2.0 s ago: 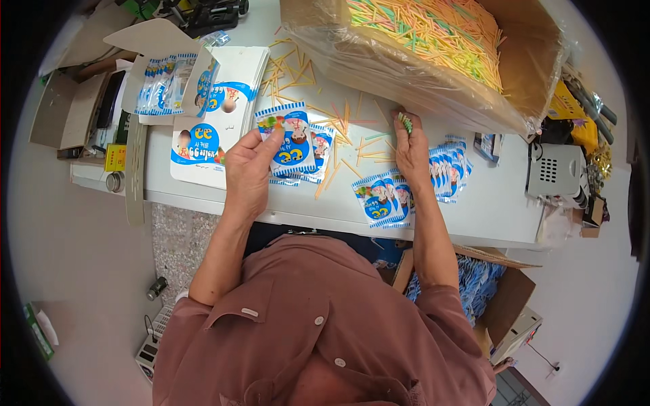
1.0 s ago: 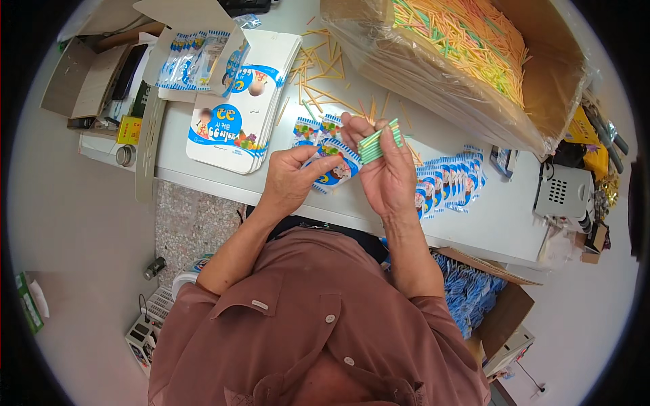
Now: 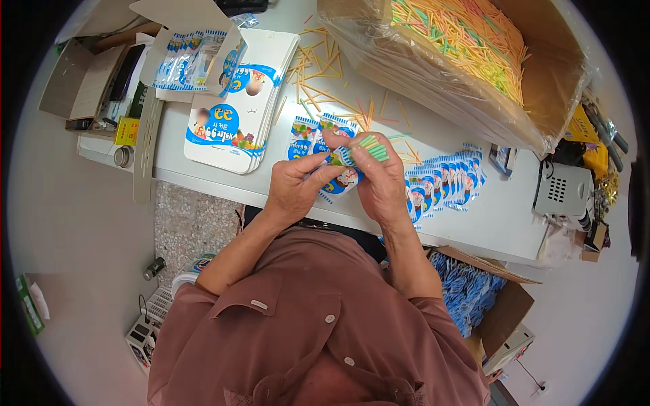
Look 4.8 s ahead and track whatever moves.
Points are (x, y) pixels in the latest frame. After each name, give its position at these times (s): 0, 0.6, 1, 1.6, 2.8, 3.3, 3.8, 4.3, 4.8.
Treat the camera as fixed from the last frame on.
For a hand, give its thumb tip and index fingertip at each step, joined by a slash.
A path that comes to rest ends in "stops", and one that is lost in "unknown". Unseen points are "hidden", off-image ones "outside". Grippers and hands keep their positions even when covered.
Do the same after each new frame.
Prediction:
blue and white candy packet: (340, 175) (338, 167) (342, 167) (388, 192) (384, 199) stops
blue and white candy packet: (334, 128) (334, 128) (334, 128) (333, 143) (317, 103) (408, 152) (320, 116) (327, 125) (325, 142)
bunch of green candy sticks: (369, 150) (346, 154) (350, 163) hidden hidden hidden hidden hidden hidden
left hand: (336, 170)/(340, 166) (335, 167)/(338, 153) (336, 178)/(336, 156) (328, 145)/(307, 138) (302, 132)/(300, 127) (397, 146)/(387, 172) (300, 110)/(309, 111) (318, 121)/(321, 118) (320, 130)/(324, 126)
right hand: (362, 146)/(350, 140) (366, 166)/(362, 125) (353, 181)/(361, 171) (386, 196)/(400, 185) outside (370, 150)/(346, 175) (402, 119)/(398, 114) (409, 113)/(401, 109) (406, 115)/(396, 112)

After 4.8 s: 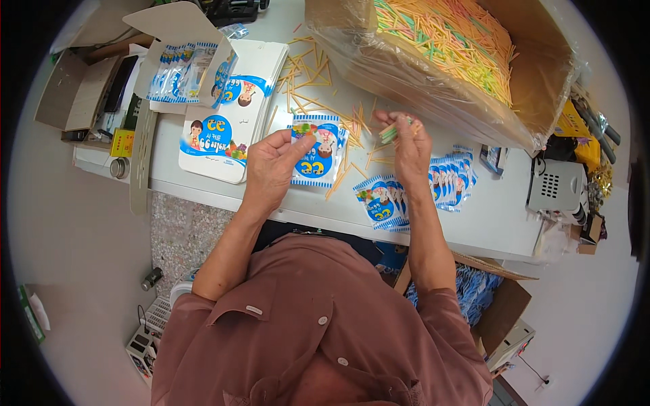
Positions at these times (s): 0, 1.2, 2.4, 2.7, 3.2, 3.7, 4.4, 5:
blue and white candy packet: (315, 151) (333, 176) (336, 178) (332, 173) (341, 182) (340, 179) (355, 192) (379, 208)
bunch of orange and green candy sticks: (397, 131) (395, 141) (365, 148) (372, 142) (368, 150) (347, 157) (364, 190) hidden
left hand: (311, 138)/(315, 134) (328, 168)/(332, 167) (334, 170)/(339, 172) (330, 161)/(336, 164) (340, 175)/(340, 178) (341, 173)/(344, 171) (343, 196)/(347, 180) (373, 215)/(358, 212)
right hand: (395, 120)/(386, 117) (415, 122)/(392, 118) (354, 144)/(332, 146) (390, 123)/(356, 116) (369, 133)/(335, 127) (361, 137)/(334, 130) (356, 201)/(359, 185) (388, 210)/(408, 196)

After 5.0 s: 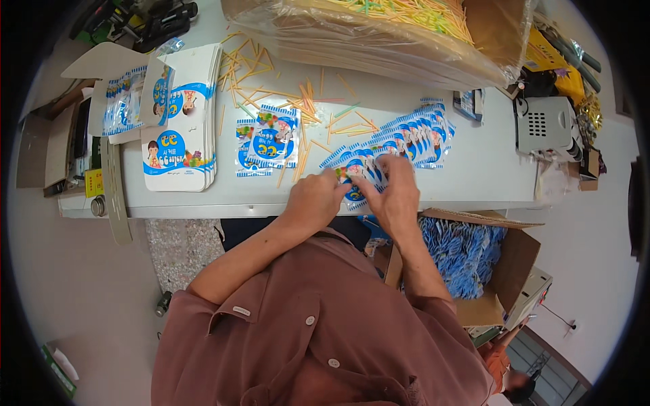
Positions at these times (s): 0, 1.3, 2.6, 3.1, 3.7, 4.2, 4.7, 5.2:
blue and white candy packet: (352, 181) (379, 149) stops
blue and white candy packet: (274, 136) (278, 132) (240, 102) (264, 142) (280, 156) (295, 169) (291, 166) (318, 167)
bunch of green candy sticks: hidden hidden (334, 153) (355, 149) (342, 107) (319, 118) (306, 132) hidden
left hand: (348, 190)/(333, 190) (278, 141)/(255, 134) (246, 115)/(257, 109) (264, 131)/(270, 127) (275, 149)/(282, 153) (290, 162)/(289, 172) (293, 161)/(299, 152) (299, 169)/(294, 155)
right hand: (361, 181)/(379, 162) outside (316, 163)/(308, 160) (343, 145)/(336, 144) (355, 92)/(337, 94) (333, 99)/(314, 105) (315, 121)/(293, 110) (329, 174)/(327, 160)

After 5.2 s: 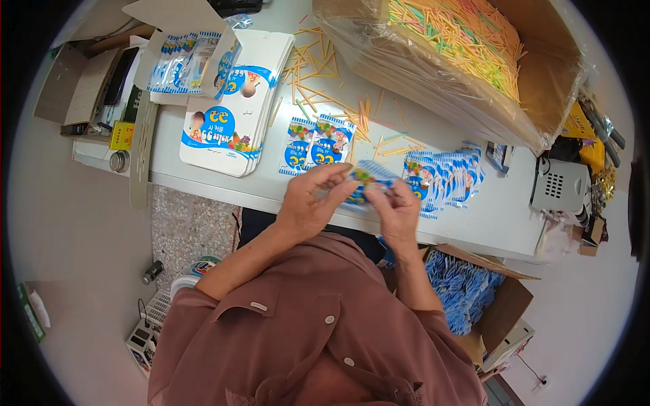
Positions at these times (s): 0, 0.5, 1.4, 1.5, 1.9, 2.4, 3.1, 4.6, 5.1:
blue and white candy packet: (367, 186) (405, 190) stops
blue and white candy packet: (330, 141) (332, 144) (308, 108) (328, 108) (284, 35) (393, 168) (336, 139) (341, 169) (356, 185)
bunch of orange candy sticks: hidden hidden hidden hidden (465, 31) (417, 114) (374, 179) hidden (394, 145)
left hand: (344, 181)/(341, 167) (319, 146)/(303, 144) (304, 143)/(301, 138) (303, 137)/(301, 132) (269, 56)/(286, 52) (359, 169)/(363, 171) (318, 134)/(325, 129) (332, 164)/(337, 162) (344, 180)/(346, 184)
right hand: (368, 193)/(369, 179) (418, 182)/(430, 178) outside outside (458, 35)/(440, 60) (340, 196)/(324, 210) (366, 177)/(363, 171) unknown

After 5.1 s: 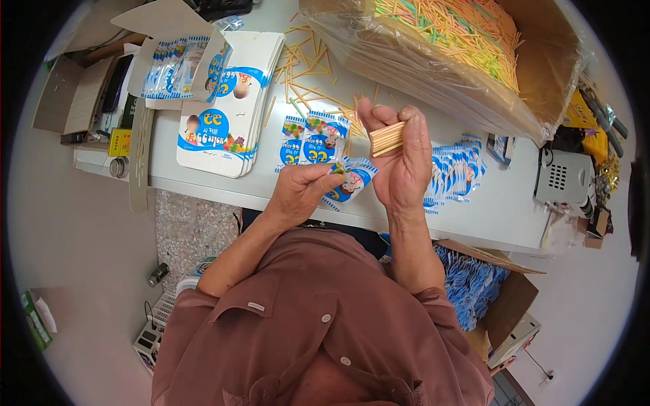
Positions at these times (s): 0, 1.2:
blue and white candy packet: (347, 182) (370, 187)
bunch of orange candy sticks: (389, 139) (363, 181)
left hand: (341, 176)/(343, 181) (327, 180)/(314, 153)
right hand: (418, 122)/(401, 117) (375, 199)/(384, 195)

